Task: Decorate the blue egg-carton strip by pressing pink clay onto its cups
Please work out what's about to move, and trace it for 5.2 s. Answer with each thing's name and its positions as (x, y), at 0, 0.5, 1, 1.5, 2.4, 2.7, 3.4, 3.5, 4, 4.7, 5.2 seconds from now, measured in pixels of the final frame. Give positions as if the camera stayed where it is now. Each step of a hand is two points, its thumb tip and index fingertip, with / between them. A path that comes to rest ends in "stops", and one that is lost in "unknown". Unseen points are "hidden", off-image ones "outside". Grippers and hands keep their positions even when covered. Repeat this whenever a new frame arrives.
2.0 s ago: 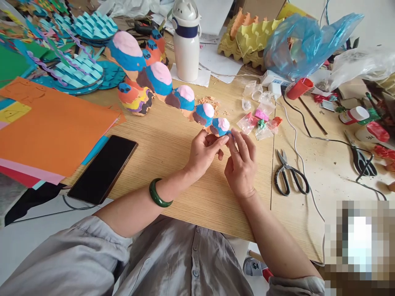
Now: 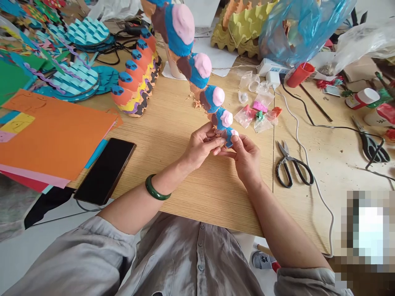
blue egg-carton strip with pink clay tops: (201, 78) (196, 79) (206, 74) (203, 77) (187, 97) (182, 95) (199, 85) (200, 86) (218, 89) (218, 112) (217, 113)
left hand: (230, 139)/(224, 130) (228, 134)/(222, 125) (229, 139)/(227, 125) (230, 130)/(225, 139) (232, 135)/(228, 139) (231, 136)/(219, 145) (227, 132)/(221, 139) (228, 131)/(220, 141) (232, 135)/(221, 150) (219, 136)/(225, 129) (228, 132)/(233, 120)
right hand: (233, 134)/(227, 138) (232, 134)/(227, 136) (233, 134)/(226, 140) (233, 134)/(227, 139) (230, 136)/(228, 136) (231, 137)/(228, 136) (222, 142)/(226, 129) (225, 141)/(224, 130) (234, 135)/(226, 132) (226, 139)/(230, 142) (229, 141)/(226, 133)

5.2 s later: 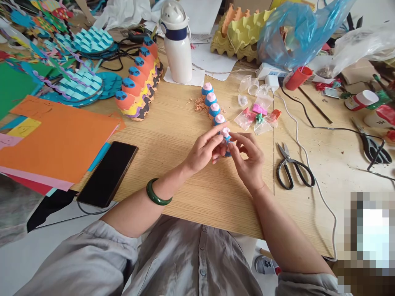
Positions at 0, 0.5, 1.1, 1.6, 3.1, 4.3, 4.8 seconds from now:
left hand: (228, 135)/(232, 123) (234, 142)/(234, 142) (212, 126)/(209, 129) (218, 145)/(218, 151) (229, 135)/(220, 147) (235, 143)/(225, 151) (233, 138)/(224, 147)
right hand: (229, 144)/(226, 136) (235, 138)/(232, 150) (247, 132)/(240, 140) (228, 142)/(234, 137) (233, 148)/(218, 140) (233, 136)/(228, 137) (235, 136)/(228, 136)

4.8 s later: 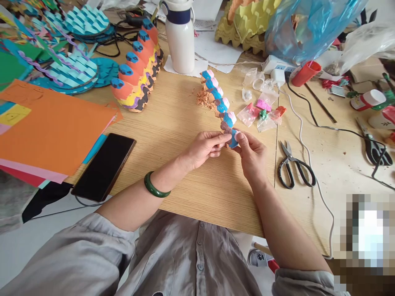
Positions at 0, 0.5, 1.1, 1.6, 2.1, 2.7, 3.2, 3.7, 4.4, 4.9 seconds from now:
blue egg-carton strip with pink clay tops: (222, 107) (219, 109) (219, 108) (220, 107) (217, 106) (219, 110) (214, 111) (219, 110) (225, 110) (227, 110)
left hand: (236, 134)/(226, 143) (233, 125)/(229, 145) (238, 151)/(233, 152) (232, 124)/(226, 141) (236, 140)/(229, 143) (235, 140)/(223, 154) (233, 147)/(224, 154) (236, 138)/(230, 149) (233, 140)/(230, 149) (236, 138)/(229, 149)
right hand: (239, 132)/(230, 132) (240, 131)/(230, 133) (243, 130)/(233, 132) (241, 131)/(232, 131) (237, 133)/(231, 130) (238, 131)/(230, 133) (238, 130)/(230, 138) (245, 128)/(236, 138) (242, 129)/(237, 131) (246, 127)/(237, 137)

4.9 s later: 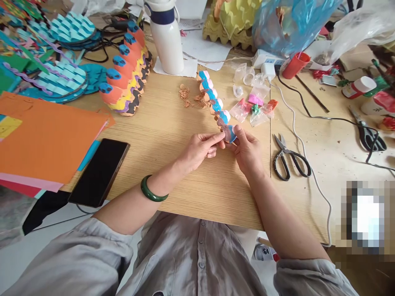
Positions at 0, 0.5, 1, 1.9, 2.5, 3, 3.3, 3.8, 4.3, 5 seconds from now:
blue egg-carton strip with pink clay tops: (217, 106) (213, 107) (211, 108) stops
left hand: (228, 133)/(223, 146) (230, 136)/(224, 144) (228, 133)/(224, 146) (232, 146)/(227, 144) (228, 144)/(223, 143) (229, 144)/(224, 153) (231, 144)/(227, 151) (230, 145)/(231, 148) (229, 144)/(222, 150) (229, 145)/(223, 149)

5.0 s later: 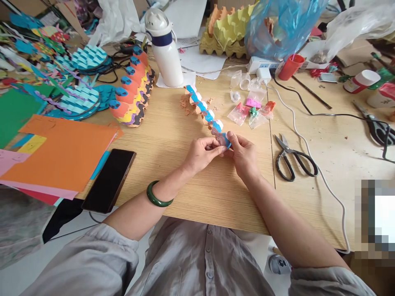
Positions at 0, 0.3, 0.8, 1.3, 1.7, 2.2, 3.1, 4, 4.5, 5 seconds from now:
left hand: (228, 148)/(222, 152) (230, 148)/(228, 150) (227, 148)/(222, 154) (225, 134)/(222, 147) (216, 123)/(222, 141) (222, 134)/(222, 143) (215, 133)/(216, 139) (209, 127)/(215, 133) (211, 132)/(218, 132) (212, 136)/(218, 134)
right hand: (227, 130)/(223, 141) (231, 128)/(226, 141) (228, 129)/(223, 142) (226, 131)/(221, 138) (231, 129)/(226, 143) (232, 129)/(227, 143) (233, 127)/(227, 142) (232, 129)/(225, 133) stops

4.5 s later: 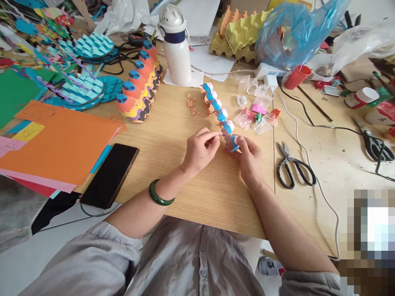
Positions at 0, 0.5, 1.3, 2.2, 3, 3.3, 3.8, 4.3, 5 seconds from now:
blue egg-carton strip with pink clay tops: (220, 115) (219, 116) (220, 116) (216, 118) (215, 112) (217, 115) (215, 114) (213, 119) (212, 124)
left hand: (219, 135)/(224, 136) (218, 140)/(224, 138) (223, 137)/(221, 142) (227, 138)/(219, 142) (222, 138)/(219, 143) (222, 133)/(221, 142) (219, 130)/(216, 139) (215, 135)/(213, 150) (212, 141)/(216, 156)
right hand: (238, 135)/(230, 138) (236, 136)/(230, 138) (237, 135)/(230, 138) (234, 137)/(227, 140) (235, 138)/(229, 138) (236, 137)/(231, 137) (230, 140)/(226, 140) (225, 152)/(227, 132) (229, 159)/(236, 131)

